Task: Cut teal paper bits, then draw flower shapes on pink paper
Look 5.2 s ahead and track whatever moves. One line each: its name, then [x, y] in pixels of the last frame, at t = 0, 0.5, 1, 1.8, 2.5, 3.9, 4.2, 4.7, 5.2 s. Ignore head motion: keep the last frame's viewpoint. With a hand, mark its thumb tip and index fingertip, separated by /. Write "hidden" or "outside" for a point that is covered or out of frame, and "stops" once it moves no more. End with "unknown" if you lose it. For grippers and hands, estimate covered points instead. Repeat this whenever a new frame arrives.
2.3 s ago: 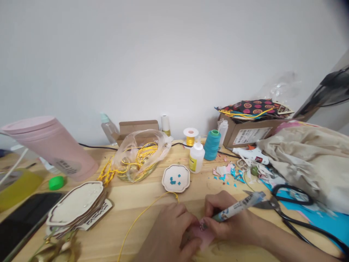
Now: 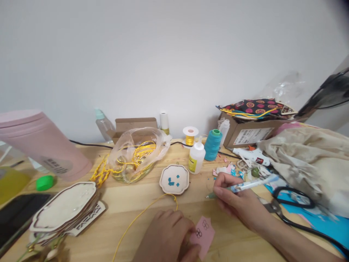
white and teal marker pen: [243, 186] [252, 220] [237, 196] [240, 201] [242, 211] stops
left hand: [194, 246]/[193, 240] [193, 253]/[197, 231] [194, 252]/[198, 233] [198, 252]/[196, 237] [193, 253]/[199, 245] [191, 254]/[199, 244] [193, 251]/[198, 244] [193, 253]/[200, 242] [193, 251]/[200, 242]
right hand: [212, 185]/[219, 194] [208, 201]/[199, 196] [208, 207]/[207, 210] [207, 214]/[207, 215] [203, 236]/[212, 239] [205, 230]/[217, 237] [203, 230]/[216, 237] [204, 232]/[213, 237] [204, 228]/[212, 234]

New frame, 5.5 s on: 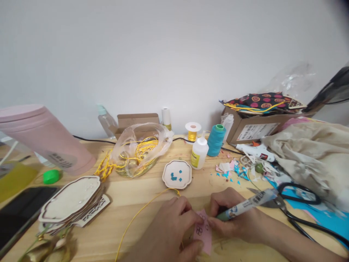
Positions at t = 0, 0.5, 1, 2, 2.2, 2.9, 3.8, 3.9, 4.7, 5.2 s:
white and teal marker pen: [246, 205] [246, 206] [246, 205] [247, 207] [246, 206] [246, 208] [252, 196] [250, 207] [248, 212] [248, 211]
left hand: [196, 244]/[204, 232] [197, 243]/[204, 234] [196, 244]/[204, 233] [197, 243]/[204, 236] [197, 244]/[204, 235] [196, 244]/[202, 236] [200, 233]/[205, 228] [197, 235]/[204, 236] stops
right hand: [207, 219]/[218, 226] [206, 222]/[220, 228] [209, 226]/[221, 229] [210, 227]/[219, 233] [210, 227]/[220, 231] [206, 228]/[215, 234] [214, 216]/[220, 217] [212, 227]/[222, 233] [209, 232]/[224, 239] [207, 230]/[223, 236]

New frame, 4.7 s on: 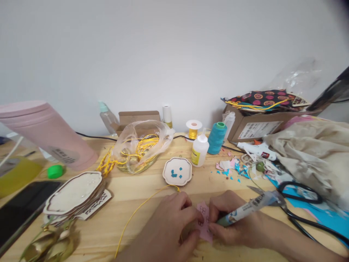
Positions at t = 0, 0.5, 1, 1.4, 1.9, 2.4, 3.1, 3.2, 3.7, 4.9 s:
right hand: [208, 227]/[222, 235] [206, 226]/[222, 232] [207, 225]/[218, 233] [207, 225]/[217, 232] [206, 219]/[218, 228] [207, 225]/[220, 230] [208, 227]/[220, 235] [210, 228]/[221, 236] [209, 234]/[220, 241] [208, 229]/[218, 237]

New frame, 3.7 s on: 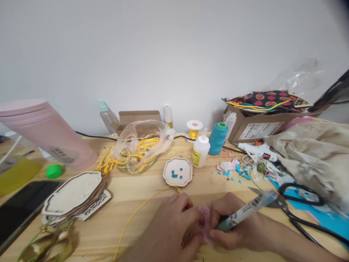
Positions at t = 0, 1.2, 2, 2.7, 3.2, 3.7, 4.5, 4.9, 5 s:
white and teal marker pen: [246, 211] [247, 210] [247, 208] [244, 182] [245, 209] stops
left hand: [200, 233]/[203, 232] [200, 237]/[203, 233] [199, 238]/[204, 233] [197, 226]/[205, 228] stops
right hand: [210, 236]/[221, 243] [209, 231]/[219, 240] [209, 226]/[217, 234] [218, 192]/[228, 200] [208, 225]/[213, 232] [208, 226]/[213, 233] [207, 224]/[214, 230] [206, 222]/[211, 228] [207, 222]/[212, 228]

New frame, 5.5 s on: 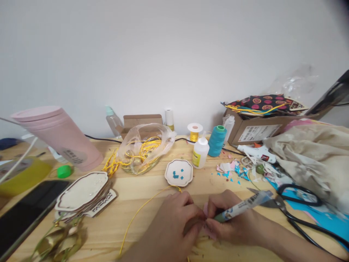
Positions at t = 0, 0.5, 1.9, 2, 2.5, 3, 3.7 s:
white and teal marker pen: [243, 207] [243, 207] [241, 208] [242, 208] [238, 187] [245, 216] [227, 220]
left hand: [196, 223]/[205, 227] [197, 224]/[206, 227] [196, 223]/[204, 228] [196, 223]/[204, 227] [196, 224]/[206, 225] [193, 218]/[198, 220] [196, 222]/[199, 220]
right hand: [206, 222]/[214, 227] [207, 224]/[217, 229] [206, 227]/[212, 233] [205, 225]/[211, 231] [211, 196]/[217, 203] [215, 201]/[208, 195] [218, 206]/[206, 206]

